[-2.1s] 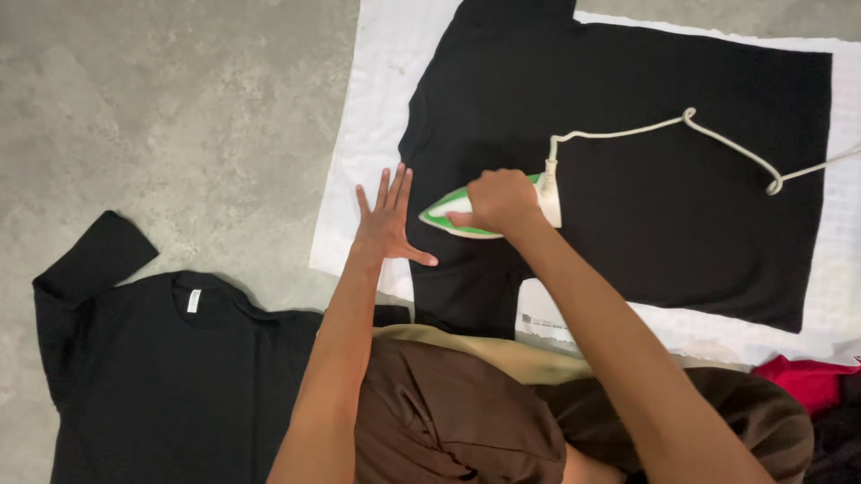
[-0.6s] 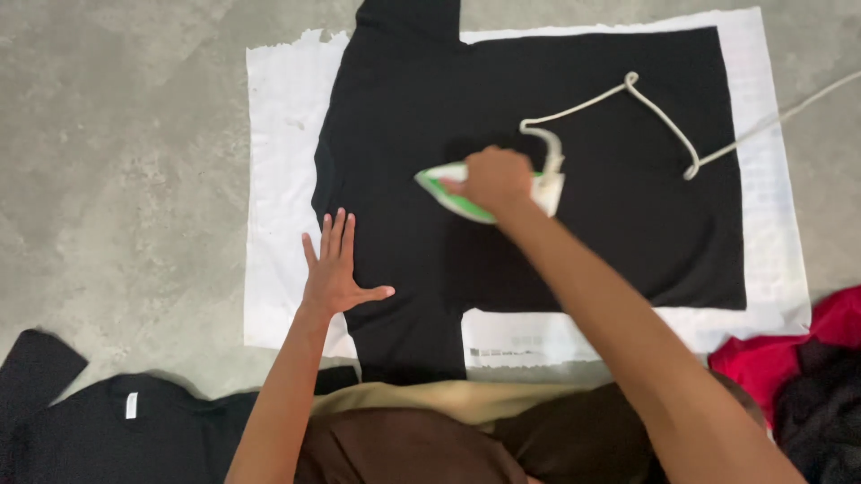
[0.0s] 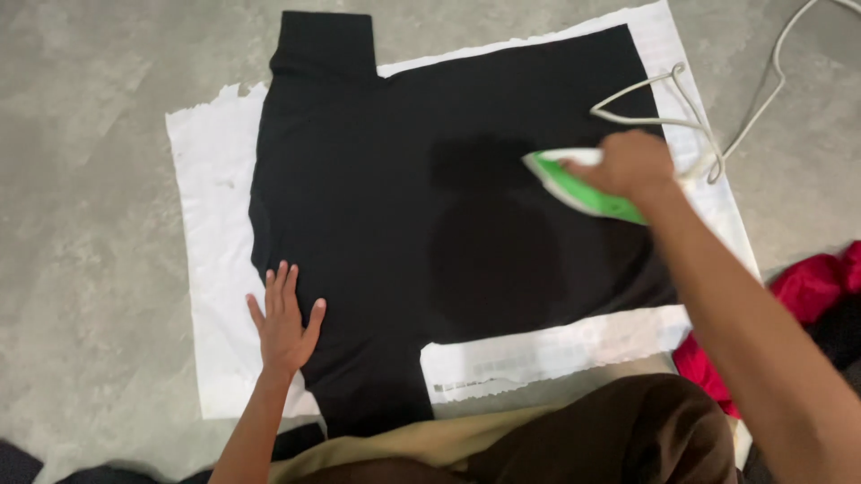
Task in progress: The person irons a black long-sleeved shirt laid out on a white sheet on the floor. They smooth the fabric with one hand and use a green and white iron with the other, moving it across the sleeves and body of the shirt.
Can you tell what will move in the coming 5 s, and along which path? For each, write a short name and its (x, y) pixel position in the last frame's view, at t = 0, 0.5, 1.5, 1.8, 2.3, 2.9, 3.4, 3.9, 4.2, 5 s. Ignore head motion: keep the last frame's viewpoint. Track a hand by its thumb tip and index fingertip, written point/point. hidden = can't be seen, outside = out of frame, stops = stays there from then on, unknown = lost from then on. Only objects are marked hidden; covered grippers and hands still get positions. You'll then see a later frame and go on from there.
green and white iron: (605, 186) (415, 160) (434, 202) (535, 221) (547, 239) (511, 140) (516, 137) (375, 157) (447, 132) (451, 163)
left hand: (325, 301)/(296, 266) (319, 303)/(301, 267) (321, 309)/(300, 269) (327, 316)/(303, 274) (325, 301)/(306, 265) (330, 301)/(309, 263) (330, 308)/(309, 267) (329, 311)/(313, 265) (334, 310)/(318, 263) (328, 306)/(310, 263)
right hand: (565, 165)/(610, 170) (364, 166)/(399, 149) (389, 221)/(420, 196) (489, 237)/(524, 215) (500, 256)/(535, 231) (462, 143)/(511, 128) (468, 138)/(521, 129) (317, 153)/(364, 140) (394, 131)/(443, 117) (401, 164)/(448, 146)

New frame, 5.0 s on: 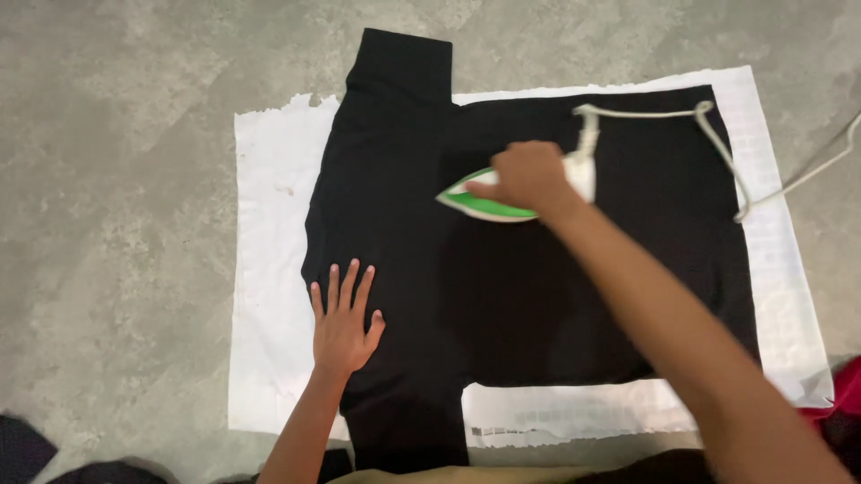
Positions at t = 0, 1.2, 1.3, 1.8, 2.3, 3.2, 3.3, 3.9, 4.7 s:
green and white iron: (519, 191) (568, 219) (617, 208) (565, 242) (641, 221) (483, 231) (506, 230) (506, 213) (491, 173)
left hand: (378, 315)/(368, 270) (383, 309)/(375, 266) (382, 307)/(375, 264) (384, 304)/(378, 260) (381, 305)/(373, 261) (374, 299)/(343, 256) (374, 307)/(341, 259) (380, 335)/(340, 269) (379, 334)/(340, 268)
right hand: (471, 186)/(518, 174) (522, 218)/(564, 206) (572, 203)/(618, 200) (520, 248)/(559, 233) (588, 215)/(635, 207) (432, 229)/(481, 212) (457, 235)/(503, 214) (453, 197)/(502, 192) (449, 160)/(488, 155)

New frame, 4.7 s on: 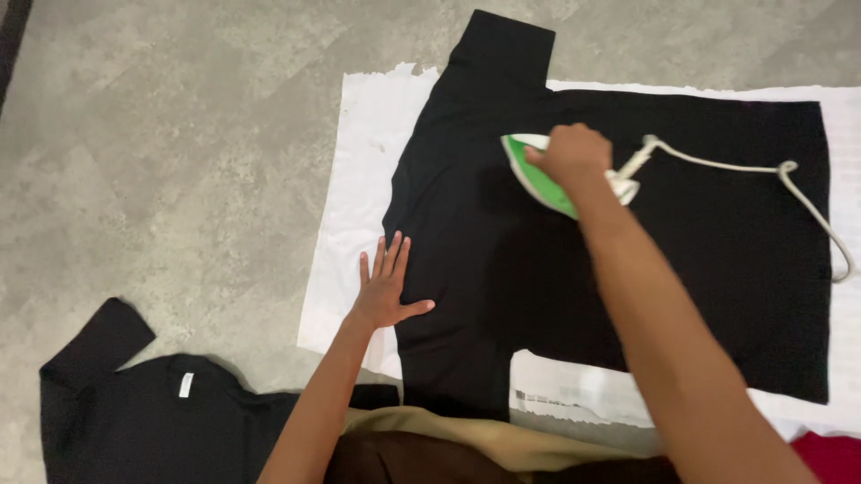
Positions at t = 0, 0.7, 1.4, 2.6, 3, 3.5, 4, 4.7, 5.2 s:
green and white iron: (565, 173) (533, 219) (570, 238) (681, 213) (667, 200) (613, 177) (555, 184) (508, 173) (493, 142)
left hand: (435, 308)/(407, 242) (434, 304)/(405, 242) (434, 306)/(406, 242) (431, 310)/(403, 248) (562, 316)/(579, 282) (732, 347)/(744, 308) (704, 356)/(721, 326) (441, 258)/(429, 221) (443, 259)/(427, 219)
right hand: (526, 155)/(564, 156) (490, 224)/(525, 209) (529, 240)/(563, 226) (640, 205)/(677, 199) (635, 182)/(674, 191) (574, 166)/(614, 167) (517, 175)/(556, 176) (472, 159)/(519, 154) (459, 124)/(501, 129)

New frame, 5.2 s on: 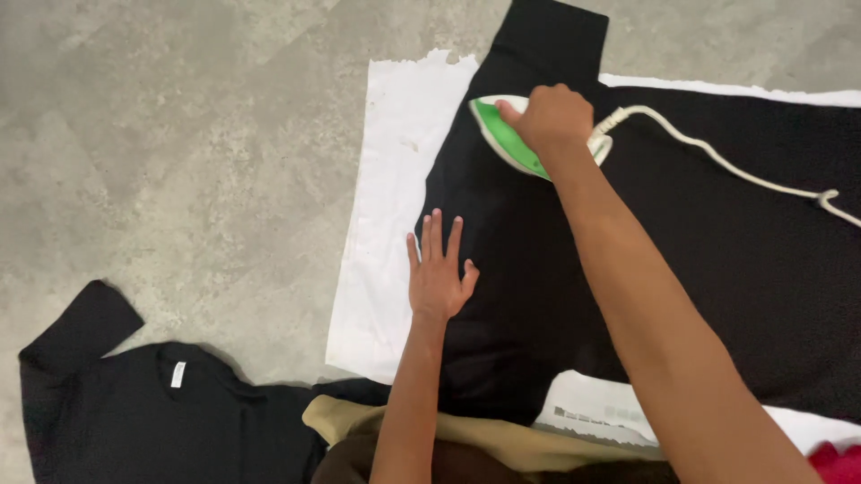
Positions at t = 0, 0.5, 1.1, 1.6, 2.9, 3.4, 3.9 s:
green and white iron: (535, 136) (660, 224) (552, 228) (578, 288) (514, 306) (814, 350) (643, 343)
left hand: (469, 264)/(455, 220) (461, 271)/(449, 226) (461, 272)/(441, 227) (463, 266)/(443, 220) (439, 250)/(440, 220) (458, 257)/(436, 216) (467, 266)/(427, 209)
right hand: (499, 112)/(546, 121) (619, 216)/(661, 215) (516, 219)/(562, 215) (544, 297)/(584, 280) (477, 318)/(519, 299) (775, 349)/(827, 345) (600, 352)/(654, 352)

